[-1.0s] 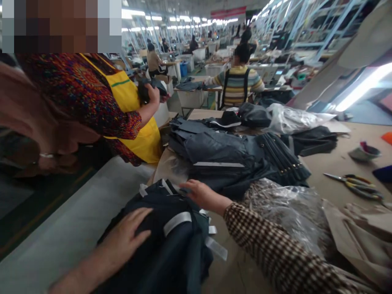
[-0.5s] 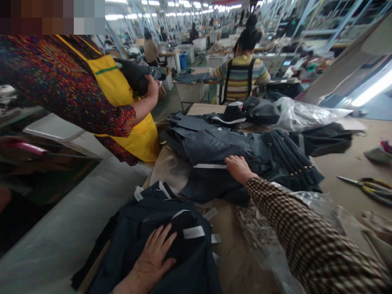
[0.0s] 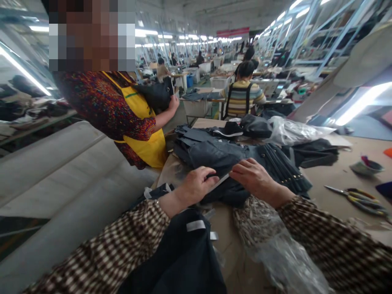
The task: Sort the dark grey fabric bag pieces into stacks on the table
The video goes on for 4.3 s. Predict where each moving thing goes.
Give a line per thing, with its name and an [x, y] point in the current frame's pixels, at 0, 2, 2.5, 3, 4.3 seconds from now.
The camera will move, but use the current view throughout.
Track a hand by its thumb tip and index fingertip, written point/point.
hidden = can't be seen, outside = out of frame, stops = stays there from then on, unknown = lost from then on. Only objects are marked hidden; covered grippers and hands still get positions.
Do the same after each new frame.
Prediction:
dark grey fabric bag piece: [225, 188] [128, 283] [171, 236] stops
dark grey fabric bag piece: hidden [225, 190] [225, 190] [226, 183] [235, 194]
right hand: [232, 178]/[232, 179] [168, 259]/[145, 273] [217, 189]/[210, 183] [240, 165]/[237, 165] [241, 180]/[241, 186]

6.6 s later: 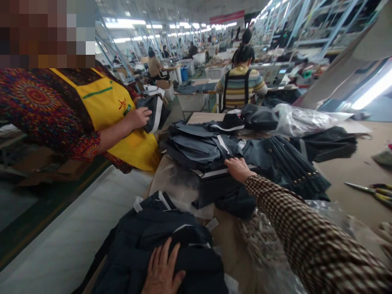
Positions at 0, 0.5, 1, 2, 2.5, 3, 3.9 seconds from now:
dark grey fabric bag piece: [225, 190] [242, 209] hidden hidden hidden outside outside
dark grey fabric bag piece: hidden hidden hidden [258, 213] [258, 213] [258, 213] [224, 179]
left hand: [178, 266]/[177, 245] [230, 198]/[231, 204] unknown
right hand: [230, 168]/[226, 166] [248, 179]/[249, 185] [257, 219]/[246, 215] outside unknown

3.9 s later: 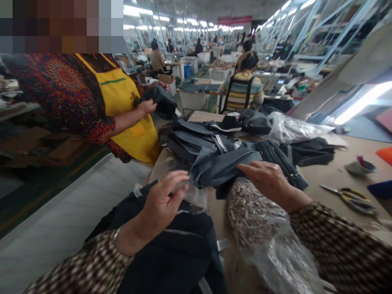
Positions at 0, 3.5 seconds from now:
dark grey fabric bag piece: [222, 168] [174, 210]
left hand: [185, 187]/[190, 182] [184, 207]/[189, 194]
right hand: [245, 171]/[236, 168] [249, 141]/[245, 141]

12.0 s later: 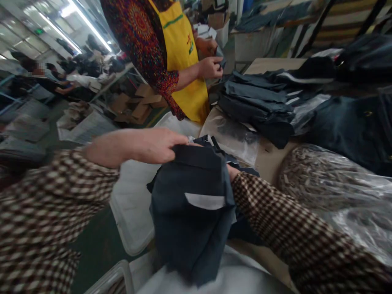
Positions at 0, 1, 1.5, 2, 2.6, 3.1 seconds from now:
dark grey fabric bag piece: [193, 208] [206, 145] stops
dark grey fabric bag piece: [254, 96] [254, 96] [246, 105] [262, 135] [307, 159] [335, 158]
right hand: [194, 153]/[191, 148] [268, 93]/[266, 89] [277, 112]/[268, 109] [298, 134]/[291, 135] [343, 154]/[348, 143] [351, 162]/[326, 163]

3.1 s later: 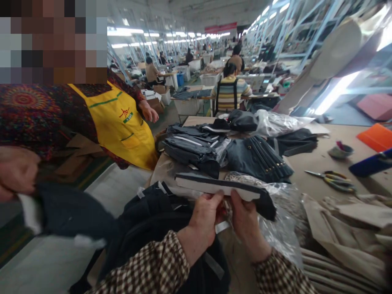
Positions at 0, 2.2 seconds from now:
dark grey fabric bag piece: [224, 192] [115, 274]
left hand: [225, 191]/[221, 199] [106, 223]/[124, 219]
right hand: [233, 192]/[228, 193] [151, 246]/[149, 246]

